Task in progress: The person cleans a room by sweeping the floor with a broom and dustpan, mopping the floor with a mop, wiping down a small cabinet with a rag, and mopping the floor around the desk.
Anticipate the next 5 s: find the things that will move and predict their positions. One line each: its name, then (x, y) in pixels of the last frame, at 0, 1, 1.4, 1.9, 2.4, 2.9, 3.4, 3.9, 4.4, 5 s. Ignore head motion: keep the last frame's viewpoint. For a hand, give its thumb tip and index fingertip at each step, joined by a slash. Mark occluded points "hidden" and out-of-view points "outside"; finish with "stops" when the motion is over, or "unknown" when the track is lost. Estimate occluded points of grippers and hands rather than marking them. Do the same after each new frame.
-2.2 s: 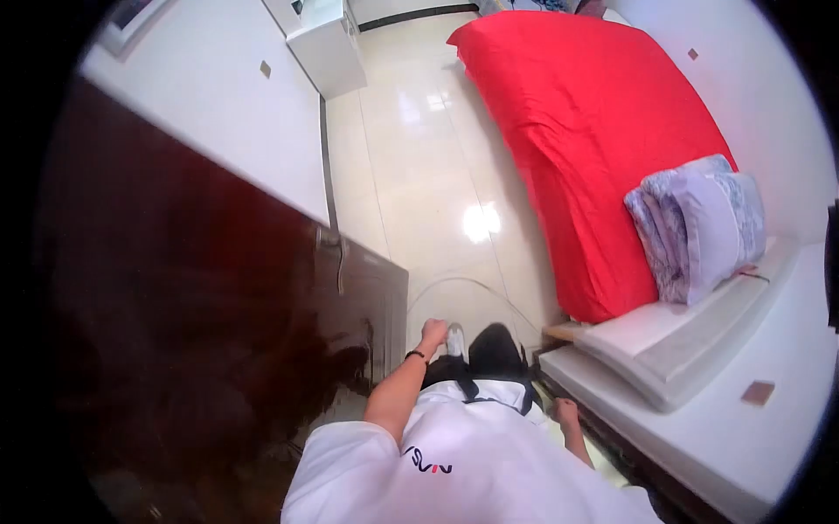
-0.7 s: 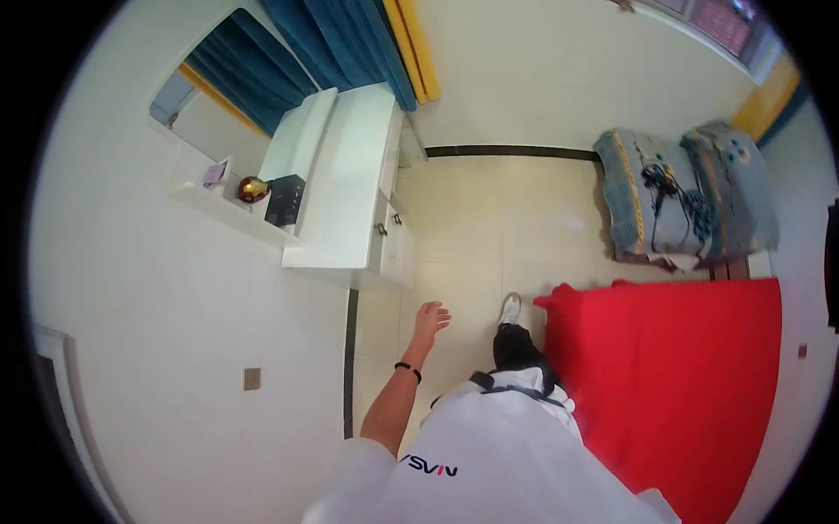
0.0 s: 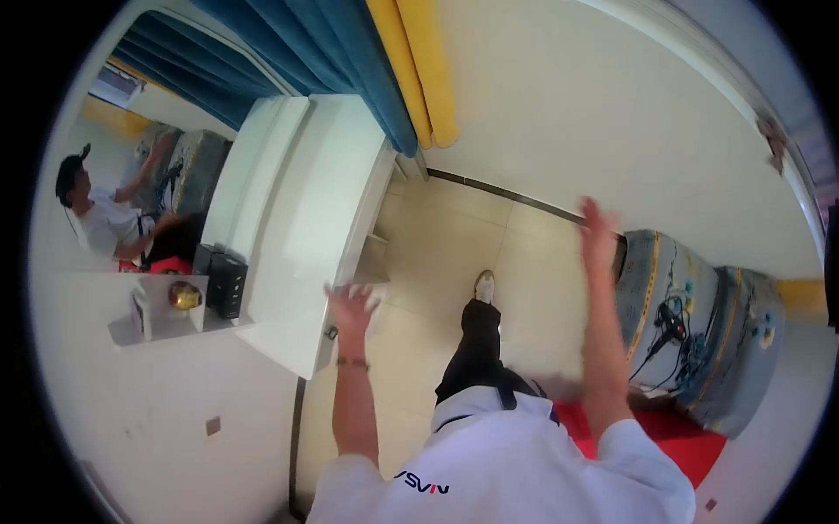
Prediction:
brown rag: (771, 139) (769, 134) (438, 390) outside outside outside outside outside outside outside
left hand: (332, 283)/(357, 279) (435, 389)/(438, 384) (450, 481)/(455, 474) outside outside outside outside outside outside outside
right hand: (617, 215)/(594, 208) (774, 128)/(770, 127) (426, 401)/(409, 411) outside outside outside outside outside outside outside

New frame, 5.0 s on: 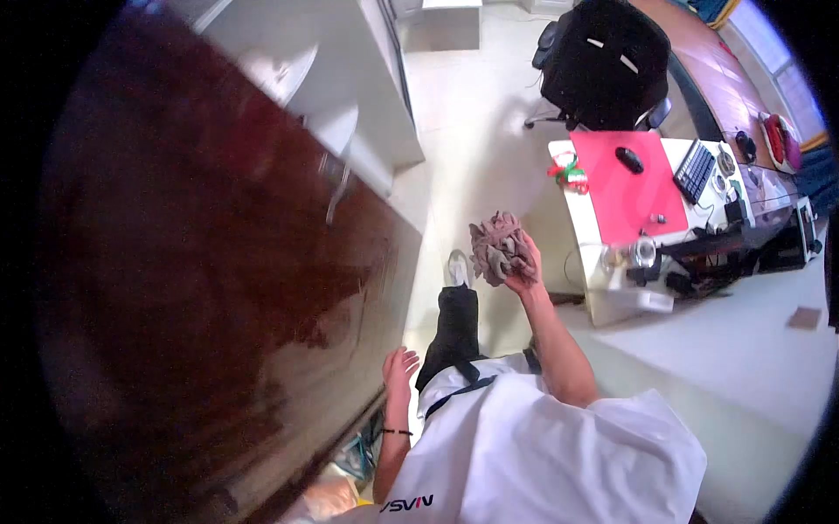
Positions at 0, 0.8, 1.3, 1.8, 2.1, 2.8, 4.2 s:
brown rag: (499, 249) (505, 44) outside outside outside outside outside
left hand: (403, 349)/(406, 347) (451, 64)/(450, 70) (422, 32)/(422, 36) (436, 11)/(438, 16) (442, 3)/(444, 7) (454, 7)/(457, 10) (451, 2)/(453, 7)
right hand: (523, 234)/(503, 226) (522, 41)/(512, 38) outside outside outside outside outside

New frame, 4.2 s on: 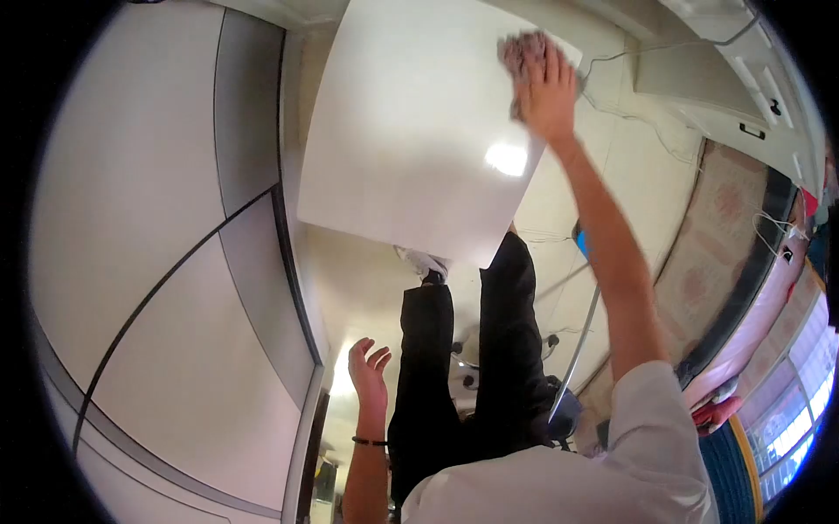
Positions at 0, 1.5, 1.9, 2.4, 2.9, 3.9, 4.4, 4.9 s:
brown rag: (531, 68) (313, 218) (400, 270) (434, 114) (318, 169) (382, 378) (433, 184) (496, 96)
left hand: (360, 347)/(367, 340) (431, 388)/(443, 378) (432, 395)/(442, 384) (447, 393)/(457, 381) (446, 387)/(455, 375) (432, 424)/(438, 414) (440, 409)/(449, 399) (421, 409)/(429, 399)
right hand: (523, 82)/(529, 51) (342, 246)/(318, 236) (417, 292)/(395, 285) (439, 147)/(432, 118) (341, 217)/(320, 202) (403, 363)/(389, 359) (447, 222)/(434, 209) (525, 127)/(508, 105)

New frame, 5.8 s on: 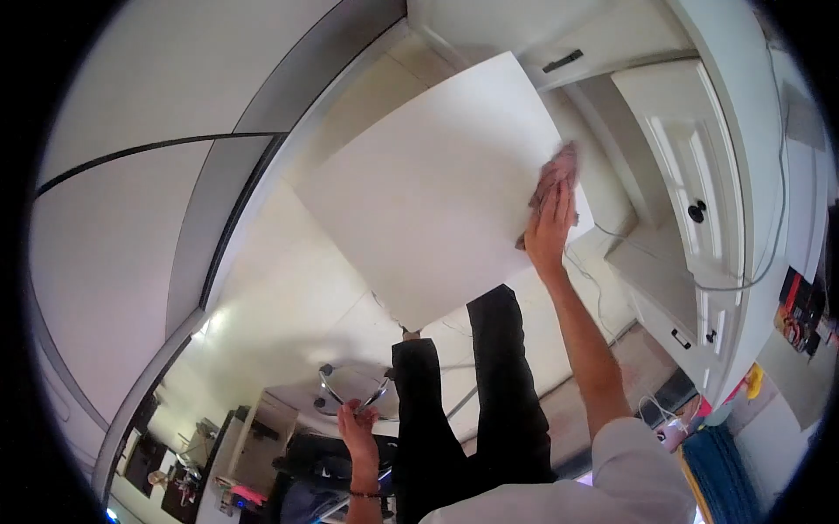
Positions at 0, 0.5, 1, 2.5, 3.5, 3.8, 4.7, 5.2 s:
brown rag: (553, 186) (428, 85) (336, 332) (409, 346) (385, 393) (553, 191) (423, 359) (522, 233)
left hand: (343, 408)/(353, 403) (348, 415)/(358, 407) (326, 443)/(336, 437) (344, 405)/(349, 400) (353, 422)/(354, 414) (376, 401)/(382, 394) (416, 340)/(412, 319) (470, 318)/(431, 288)
right hand: (535, 213)/(548, 187) (414, 100)/(412, 86) (334, 338)/(333, 334) (417, 364)/(419, 360) (404, 374)/(398, 374) (527, 229)/(526, 211) (438, 372)/(437, 329) (511, 255)/(513, 227)

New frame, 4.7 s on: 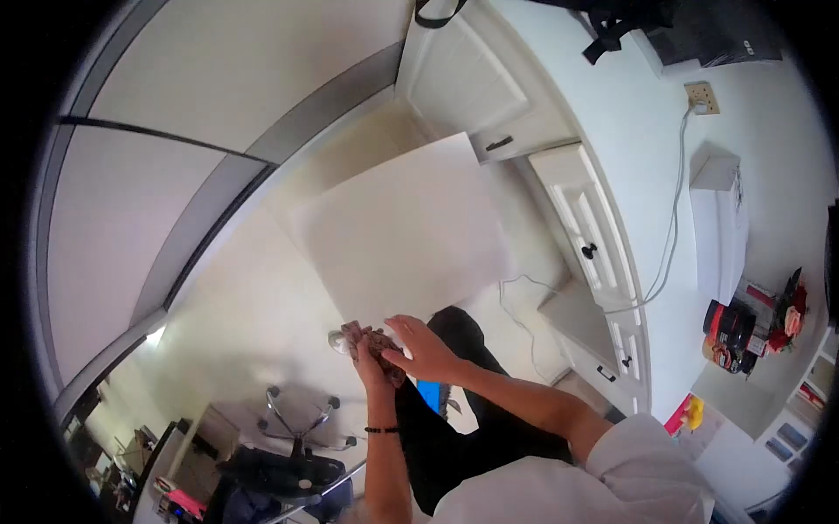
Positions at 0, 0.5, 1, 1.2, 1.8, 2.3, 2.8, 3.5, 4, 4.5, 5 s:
brown rag: (374, 350) (451, 260) (470, 222) (499, 217) (475, 222) (263, 329) (91, 424) hidden hidden hidden hidden
small white cabinet: (404, 236) (404, 236) (404, 236) (407, 234) (392, 243) (258, 358) (155, 450) (131, 458) (122, 449) (117, 456) (102, 450)
left hand: (368, 338)/(367, 324) (411, 312)/(386, 289) (329, 321)/(327, 319) (329, 299)/(328, 295) (311, 291)/(314, 305) (209, 437)/(225, 441) (173, 523)/(186, 521) (160, 516)/(167, 513) (150, 501)/(154, 499) (137, 500)/(143, 502) (121, 493)/(126, 494)
right hand: (386, 353)/(387, 324) (443, 273)/(446, 256) (466, 230)/(463, 222) (501, 203)/(496, 201) (462, 203)/(468, 207) (235, 309)/(243, 303) (88, 422)/(89, 418) unknown

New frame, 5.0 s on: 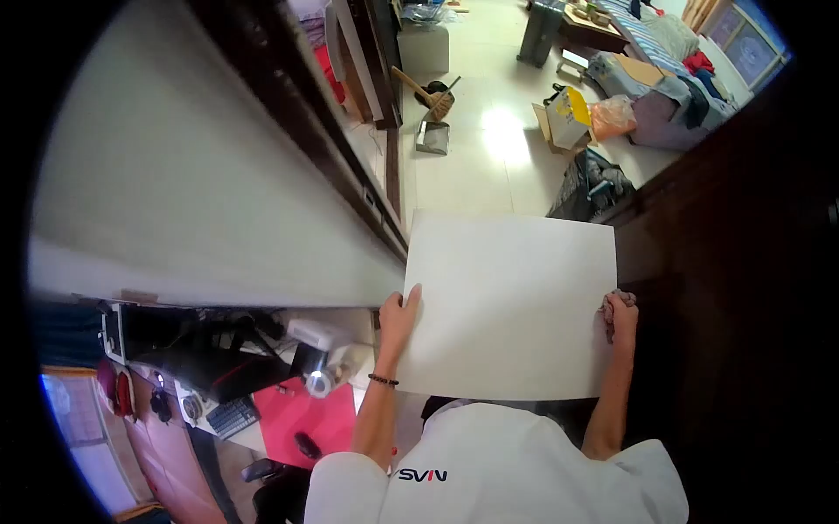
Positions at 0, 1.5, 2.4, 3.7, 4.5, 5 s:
brown rag: (615, 312) (380, 8) (242, 32) (127, 151) (132, 236) (140, 245)
small white cabinet: (509, 307) (335, 34) (212, 68) (126, 167) (142, 239) (148, 247)
left hand: (417, 288)/(403, 310) (287, 72)/(292, 84) (191, 101)/(194, 108) (126, 183)/(132, 182) (155, 236)/(158, 229) (157, 246)/(160, 239)
right hand: (610, 294)/(608, 303) (371, 9)/(376, 8) (237, 33)/(240, 32) (124, 154)/(127, 154) (131, 241)/(133, 237) (139, 250)/(141, 247)

